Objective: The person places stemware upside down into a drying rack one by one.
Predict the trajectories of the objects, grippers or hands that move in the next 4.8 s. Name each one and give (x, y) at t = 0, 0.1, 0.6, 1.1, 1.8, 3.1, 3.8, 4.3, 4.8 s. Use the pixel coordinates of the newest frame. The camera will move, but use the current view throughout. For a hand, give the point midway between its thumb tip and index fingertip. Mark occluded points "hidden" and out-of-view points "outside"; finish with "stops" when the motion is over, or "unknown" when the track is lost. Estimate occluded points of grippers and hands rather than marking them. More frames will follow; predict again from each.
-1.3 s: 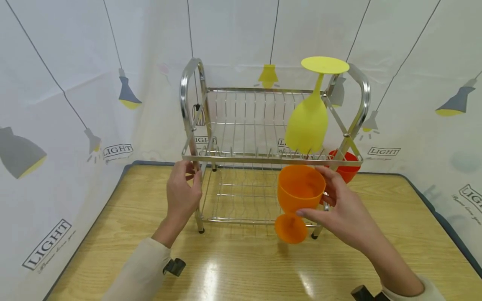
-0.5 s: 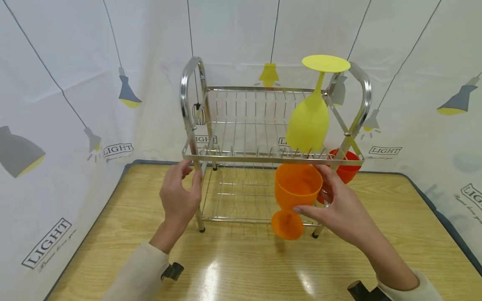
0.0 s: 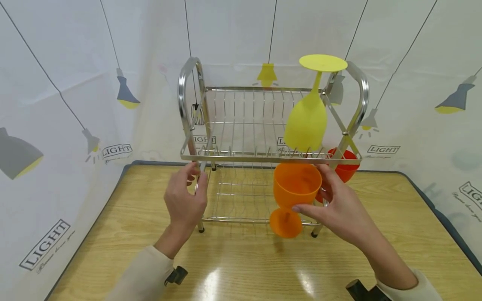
orange plastic goblet: (294, 194) (295, 194) (291, 193) (283, 193) (279, 194) (267, 201) (266, 198) (260, 193) (257, 192)
left hand: (203, 167) (206, 168) (218, 171) (228, 175) (243, 181) (256, 186) (256, 183) (253, 181) (250, 185)
right hand: (296, 182) (296, 181) (294, 184) (287, 189) (283, 195) (274, 206) (276, 206) (277, 200) (278, 199)

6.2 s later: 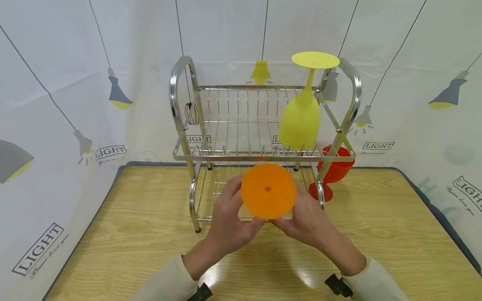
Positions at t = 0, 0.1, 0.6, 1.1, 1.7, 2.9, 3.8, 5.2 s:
orange plastic goblet: (267, 193) (269, 193) (267, 190) (277, 187) (280, 184) (293, 146) (282, 112) (270, 99)
left hand: (266, 193) (265, 193) (265, 194) (254, 190) (231, 179) (203, 165) (195, 159) (194, 158)
right hand: (269, 197) (267, 197) (268, 198) (276, 199) (279, 196) (286, 166) (282, 131) (269, 110)

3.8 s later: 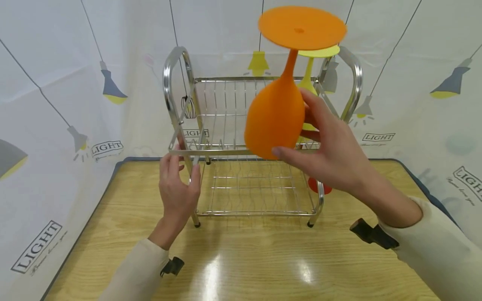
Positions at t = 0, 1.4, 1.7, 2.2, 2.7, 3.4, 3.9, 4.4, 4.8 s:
orange plastic goblet: (280, 105) (268, 91) (266, 90) (265, 96) (262, 101) (260, 105) stops
right hand: (280, 124) (267, 103) (265, 103) (264, 108) (264, 110) (265, 116) (266, 115) (272, 109) (287, 105)

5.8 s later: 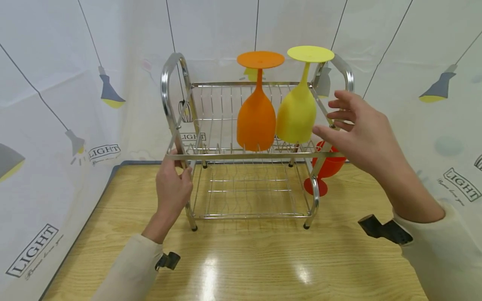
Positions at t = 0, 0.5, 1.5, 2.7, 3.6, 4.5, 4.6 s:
red plastic goblet: (326, 165) (326, 165) (326, 165) (326, 165) (325, 162) (345, 159) (345, 160)
right hand: (320, 112) (333, 124) (344, 144) (326, 156) (325, 157) (344, 154) (344, 155)

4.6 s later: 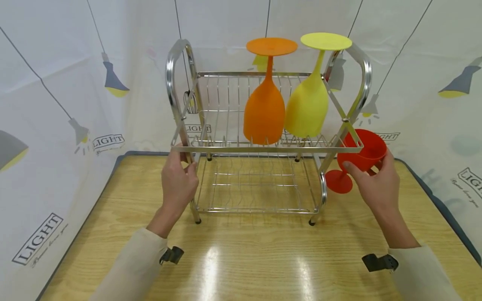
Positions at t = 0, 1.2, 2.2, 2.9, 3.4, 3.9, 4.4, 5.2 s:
red plastic goblet: (358, 157) (369, 163) (365, 184) (330, 189) (308, 192) (300, 189) (290, 190) (263, 198)
left hand: (195, 155) (195, 156) (196, 157) (196, 159) (196, 159) (187, 157) (218, 163) (238, 171)
right hand: (354, 151) (366, 156) (361, 176) (327, 184) (307, 185) (298, 183) (289, 184) (269, 195)

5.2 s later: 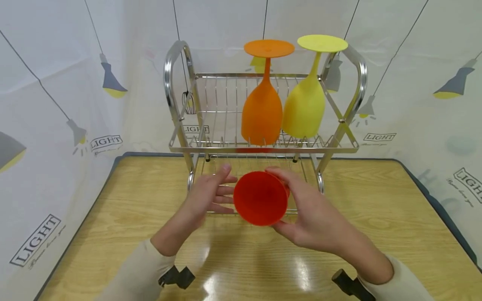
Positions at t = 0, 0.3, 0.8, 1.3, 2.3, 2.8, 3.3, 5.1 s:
red plastic goblet: (261, 198) (259, 201) (258, 203) (250, 190) (242, 187) (247, 181) (249, 182) hidden
left hand: (236, 172) (245, 178) (252, 181) (247, 179) (244, 185) (251, 183) (253, 183) unknown
right hand: (267, 195) (263, 200) (265, 203) (266, 200) (260, 190) (255, 189) (257, 190) (321, 159)

